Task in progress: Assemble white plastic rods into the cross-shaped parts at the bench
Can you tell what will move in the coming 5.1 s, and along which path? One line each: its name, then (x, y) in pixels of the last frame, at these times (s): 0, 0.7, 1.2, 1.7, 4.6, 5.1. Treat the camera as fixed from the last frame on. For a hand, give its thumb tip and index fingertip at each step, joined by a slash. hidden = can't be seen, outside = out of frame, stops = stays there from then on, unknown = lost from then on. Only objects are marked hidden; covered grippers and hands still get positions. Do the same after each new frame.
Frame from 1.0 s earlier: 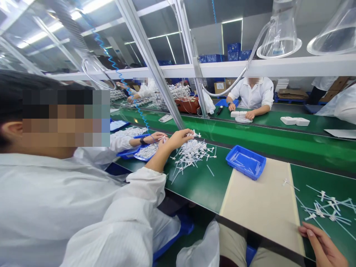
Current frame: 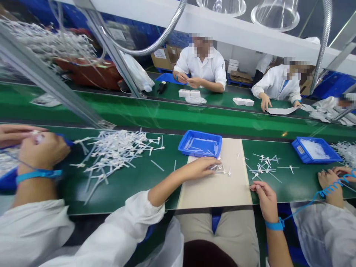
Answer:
bunch of white cross-shaped parts: (221, 169) (213, 169) stops
small blue tray of white rods: (200, 145) (200, 145) (200, 145) (200, 145) hidden (220, 203)
left hand: (215, 172)/(222, 165) (195, 173)/(201, 171) (216, 213)/(220, 196) (243, 198)/(245, 200) outside/(173, 258) outside
right hand: (257, 186)/(253, 183) (237, 170)/(234, 170) (231, 158)/(228, 155) (239, 168)/(236, 165) unknown

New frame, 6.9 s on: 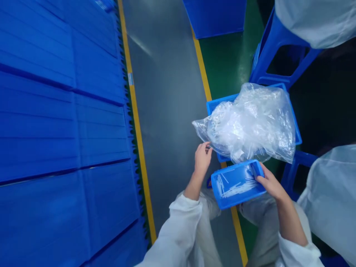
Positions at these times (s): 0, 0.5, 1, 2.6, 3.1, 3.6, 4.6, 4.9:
small blue tray of white rods: (239, 184) (246, 167) hidden (246, 188) (249, 185) (249, 184) stops
large clear zip bag of white parts: (253, 122) (251, 124) (246, 126) (284, 121) (259, 115) (246, 112) (273, 134) (273, 134)
left hand: (211, 149)/(211, 144) (215, 133)/(212, 135) (212, 126)/(213, 124) (263, 145)/(264, 145) unknown
right hand: (256, 176)/(253, 162) (258, 156)/(259, 145) unknown

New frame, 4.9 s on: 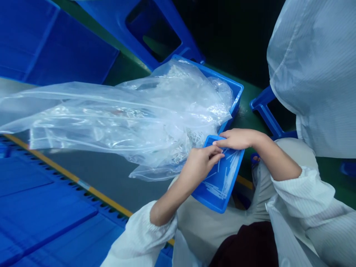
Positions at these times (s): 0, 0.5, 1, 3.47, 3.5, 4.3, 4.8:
large clear zip bag of white parts: (147, 111) (147, 111) (146, 106) (139, 86) (139, 84) (113, 67) (100, 59)
left hand: (222, 154)/(222, 158) (186, 133)/(188, 134) (189, 131)/(192, 127) (205, 126)/(193, 113) (208, 126)/(195, 113) unknown
right hand: (211, 144)/(224, 151) (212, 150)/(219, 149) (211, 149)/(218, 147) (211, 149)/(216, 147) (211, 149)/(216, 146) (212, 151)/(217, 148) (213, 152)/(219, 150)

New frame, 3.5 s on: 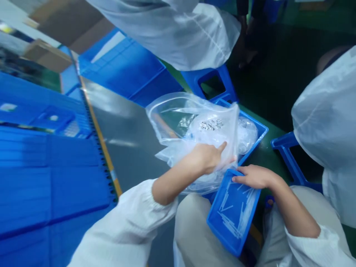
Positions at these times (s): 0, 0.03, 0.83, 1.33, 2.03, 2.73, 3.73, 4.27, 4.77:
small blue tray of white rods: (234, 211) (234, 211) (233, 213) (233, 213) (236, 211) (241, 205) (237, 206) (241, 209) (243, 207)
large clear zip bag of white parts: (200, 126) (201, 125) (189, 112) (182, 106) stops
small clear bag with green sticker: (179, 154) (179, 154) (179, 154) (179, 154) (179, 154) (179, 154) (179, 154) (179, 154) (143, 175)

